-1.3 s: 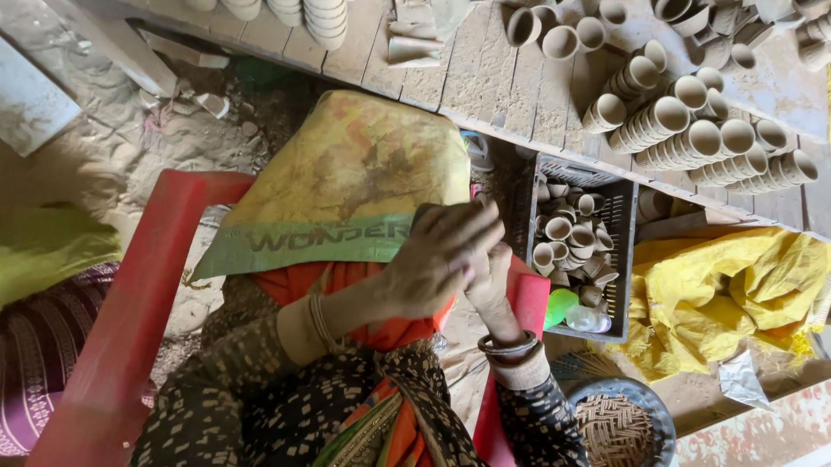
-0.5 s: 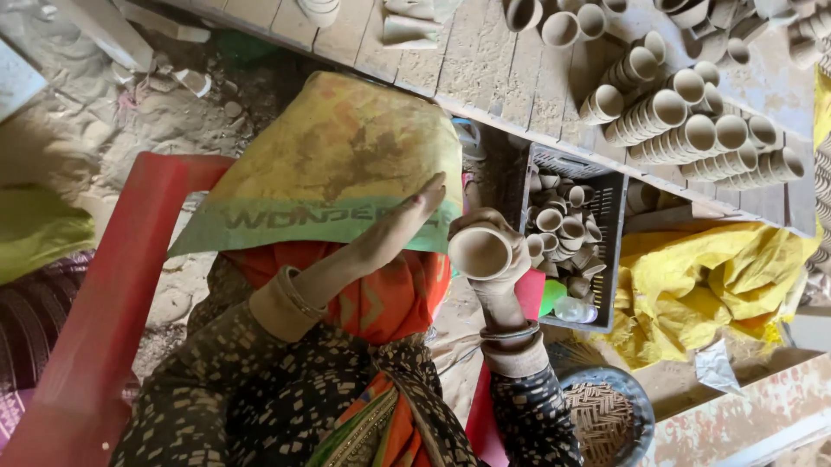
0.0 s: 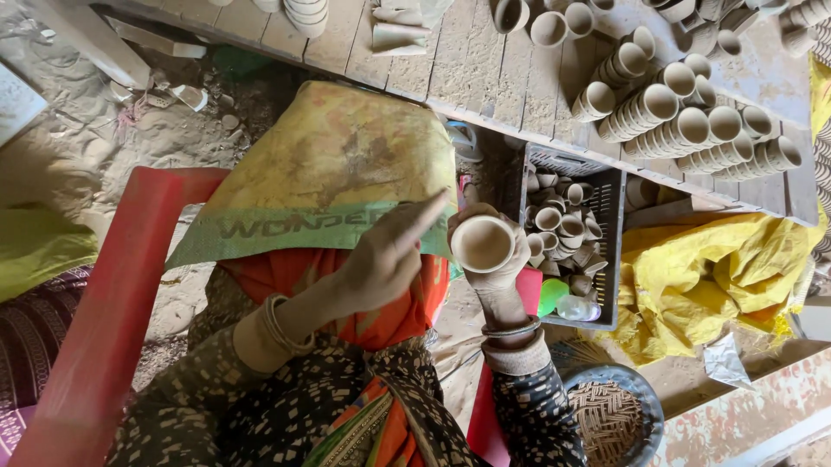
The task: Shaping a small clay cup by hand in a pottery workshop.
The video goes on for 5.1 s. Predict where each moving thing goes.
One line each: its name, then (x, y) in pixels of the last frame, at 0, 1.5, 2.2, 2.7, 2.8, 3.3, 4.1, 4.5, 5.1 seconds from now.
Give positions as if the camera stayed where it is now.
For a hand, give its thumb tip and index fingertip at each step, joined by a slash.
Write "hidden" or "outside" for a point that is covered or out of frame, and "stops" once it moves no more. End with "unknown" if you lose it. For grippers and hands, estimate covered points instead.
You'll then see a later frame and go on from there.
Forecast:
small clay cup: (483, 244) (478, 237) (479, 231) (479, 233) (473, 231) (472, 229) (471, 235) (471, 226) (466, 236)
left hand: (411, 239)/(441, 192) (462, 271)/(482, 243) (470, 261)/(485, 239) (469, 263)/(482, 242) (464, 263)/(478, 243) (464, 259)/(473, 242) (457, 269)/(462, 257) stops
right hand: (513, 223)/(468, 220) (485, 222)/(461, 219) (490, 218)/(472, 212) (477, 224)/(472, 215) (480, 220)/(471, 212) (486, 217)/(470, 211) (476, 217)/(460, 214) (474, 215)/(481, 200) (471, 219)/(470, 208)

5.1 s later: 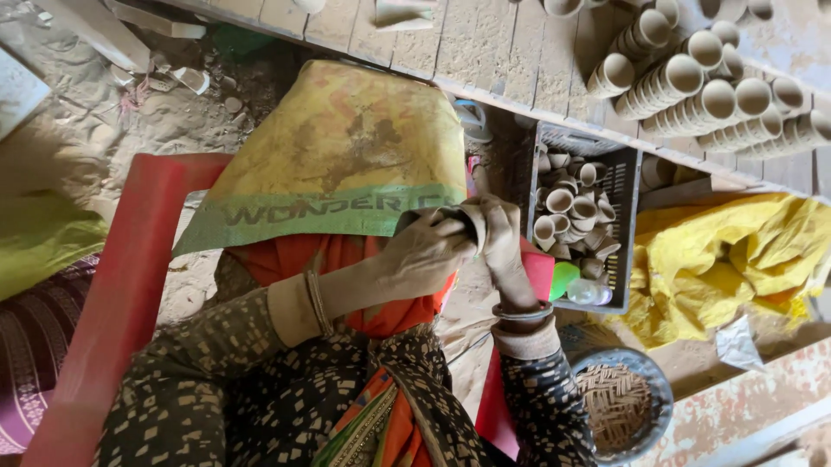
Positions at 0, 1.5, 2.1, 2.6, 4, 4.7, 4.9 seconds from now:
small clay cup: (473, 228) (519, 182) (436, 198) (487, 208) (503, 226) hidden hidden
piece of sandpaper: (415, 222) (386, 172) (417, 209) (398, 184) (426, 207) (423, 191) (445, 201)
left hand: (460, 262)/(467, 247) (379, 150)/(388, 123) (418, 163)/(450, 160) (383, 161)/(404, 142) (421, 213)/(443, 186) (495, 235)/(512, 186) (509, 232)/(522, 181)
right hand: (478, 210)/(477, 199) (509, 189)/(522, 168) (437, 233)/(450, 209) (518, 196)/(492, 177) (530, 200)/(485, 197) (493, 223)/(473, 207) (512, 231)/(500, 205)

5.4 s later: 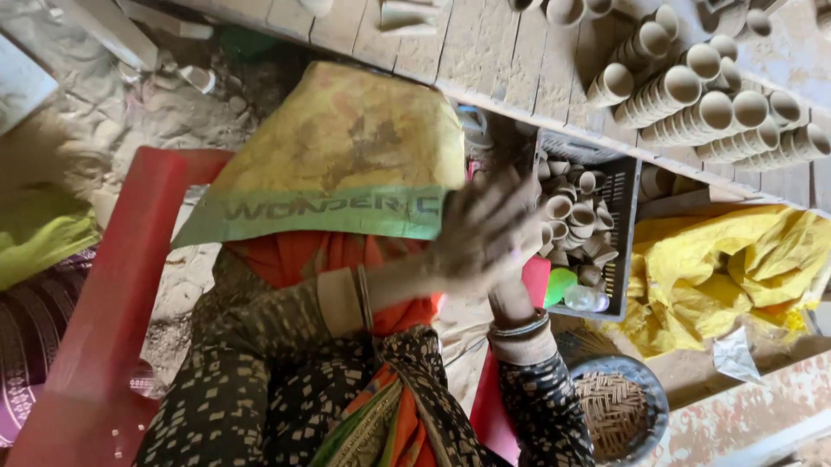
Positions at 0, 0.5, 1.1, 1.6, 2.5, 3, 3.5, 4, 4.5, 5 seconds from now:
small clay cup: hidden (502, 233) (507, 239) (498, 237) (475, 252) (484, 237) (484, 240) (487, 245) (473, 247) (480, 242)
piece of sandpaper: (454, 205) (439, 202) (448, 220) (442, 232) (428, 233) (433, 220) (437, 224) (436, 230) stops
left hand: (526, 245)/(548, 203) (440, 185)/(453, 151) (489, 297)/(497, 246) (487, 271)/(510, 239) (466, 275)/(473, 268) (476, 268)/(477, 264) (476, 265)/(483, 260) (477, 267)/(478, 262) (465, 268)/(472, 263) (469, 271)/(481, 263)
right hand: (516, 232)/(519, 225) (539, 216)/(505, 197) (544, 219)/(502, 208) (505, 223)/(498, 214) (473, 237)/(472, 225) (499, 222)/(482, 215) (497, 228)/(479, 221) (500, 228)/(479, 225) (476, 231)/(473, 221) (502, 223)/(481, 221)

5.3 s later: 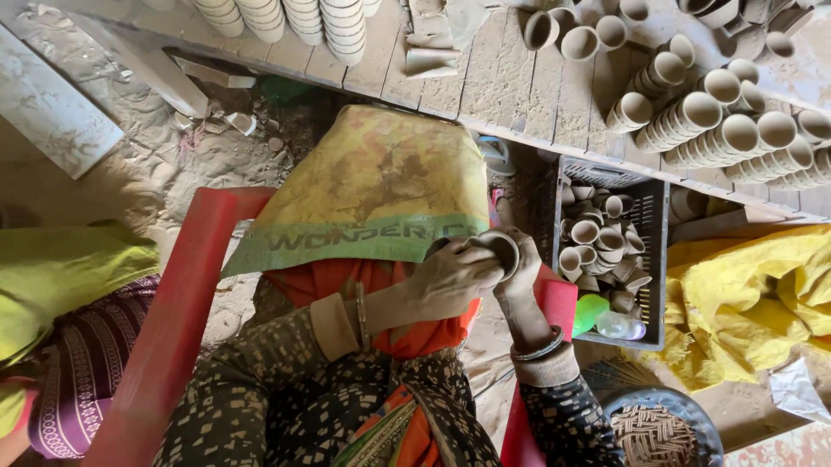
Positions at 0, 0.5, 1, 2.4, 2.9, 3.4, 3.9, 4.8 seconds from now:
small clay cup: (499, 253) (488, 259) (500, 247) (502, 243) (505, 252) (519, 255) (518, 245) (537, 244)
piece of sandpaper: (443, 246) (437, 249) (449, 240) (467, 238) (479, 247) (495, 261) (506, 264) (429, 195)
left hand: (485, 291)/(496, 278) (468, 284)/(488, 276) (496, 280)/(510, 262) (493, 276)/(507, 271) (475, 272)/(496, 265) (501, 275)/(519, 265) (515, 271)/(524, 253) (426, 199)/(430, 180)
right hand: (512, 236)/(493, 232) (491, 239)/(484, 236) (519, 229)/(493, 229) (528, 221)/(508, 219) (522, 226)/(501, 223) (540, 242)/(516, 228) (531, 242)/(528, 221) (567, 223)/(522, 213)

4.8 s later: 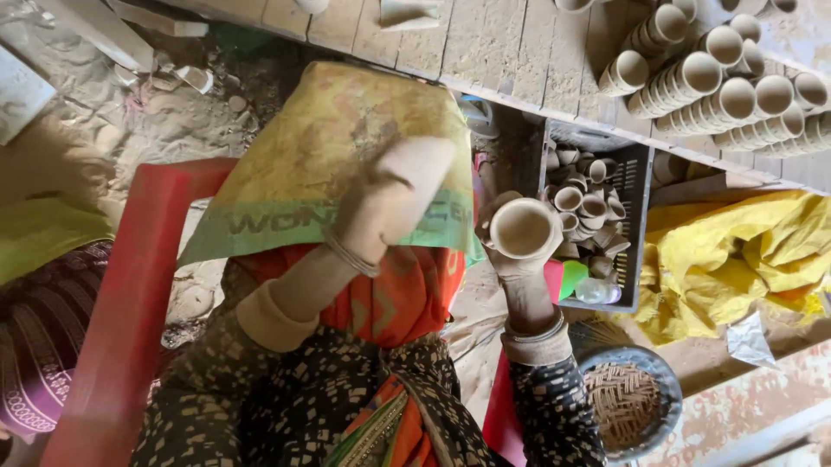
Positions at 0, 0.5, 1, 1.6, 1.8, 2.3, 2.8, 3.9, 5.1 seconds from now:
small clay cup: (523, 230) (515, 249) (537, 190) (475, 194) (506, 216) (498, 235) (476, 237) (440, 217) (439, 236)
piece of sandpaper: (413, 179) (410, 208) (377, 162) (407, 177) (398, 182) (411, 193) (430, 200) (419, 211) (428, 169)
left hand: (410, 183)/(414, 162) (403, 195)/(413, 171) (408, 161)/(413, 153) (392, 169)/(418, 147) (383, 160)/(416, 156) (426, 192)/(411, 145) (468, 261)/(488, 205) (404, 182)/(428, 160) (458, 166)/(462, 145)
right hand: (555, 209)/(509, 197) (533, 205)/(491, 233) (549, 189)/(574, 167) (466, 218)/(494, 179) (534, 199)/(489, 190) (516, 197)/(470, 221) (471, 222)/(479, 208) (457, 221)/(456, 211) (426, 255)/(431, 248)

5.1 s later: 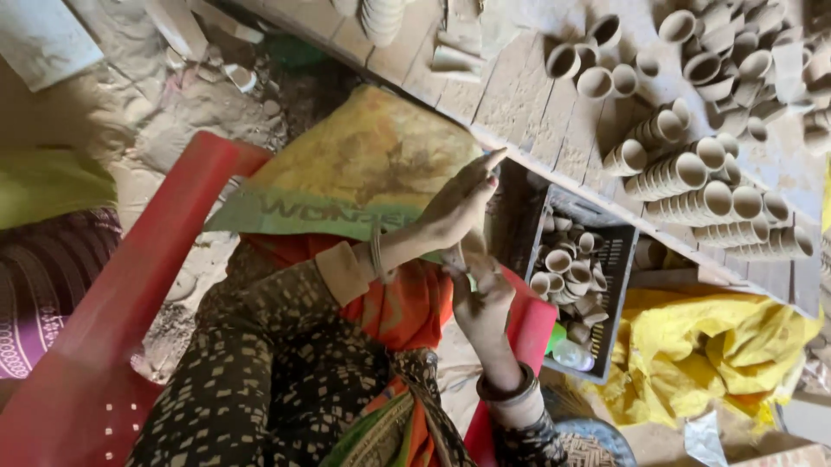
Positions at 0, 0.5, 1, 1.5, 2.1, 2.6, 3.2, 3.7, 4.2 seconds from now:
small clay cup: (466, 252) (454, 254) (493, 288) (505, 286) (517, 283) (470, 260) (471, 243) (459, 248) (447, 253)
piece of sandpaper: (473, 189) (437, 183) (459, 201) (483, 223) (466, 231) (454, 237) (427, 223) stops
left hand: (500, 192)/(508, 175) (459, 161)/(467, 129) (503, 206)/(528, 173) (529, 291)/(561, 252) (477, 283)/(505, 252) (451, 234)/(474, 210) (440, 220)/(453, 192) (473, 230)/(475, 181) (433, 188)/(449, 175)
right hand: (449, 267)/(457, 261) (464, 274)/(472, 256) (562, 279)/(508, 284) (560, 286)/(545, 243) (607, 281)/(553, 272) (496, 259)/(493, 271) (454, 264)/(460, 248) (446, 271)/(447, 255) (447, 288)/(432, 265)

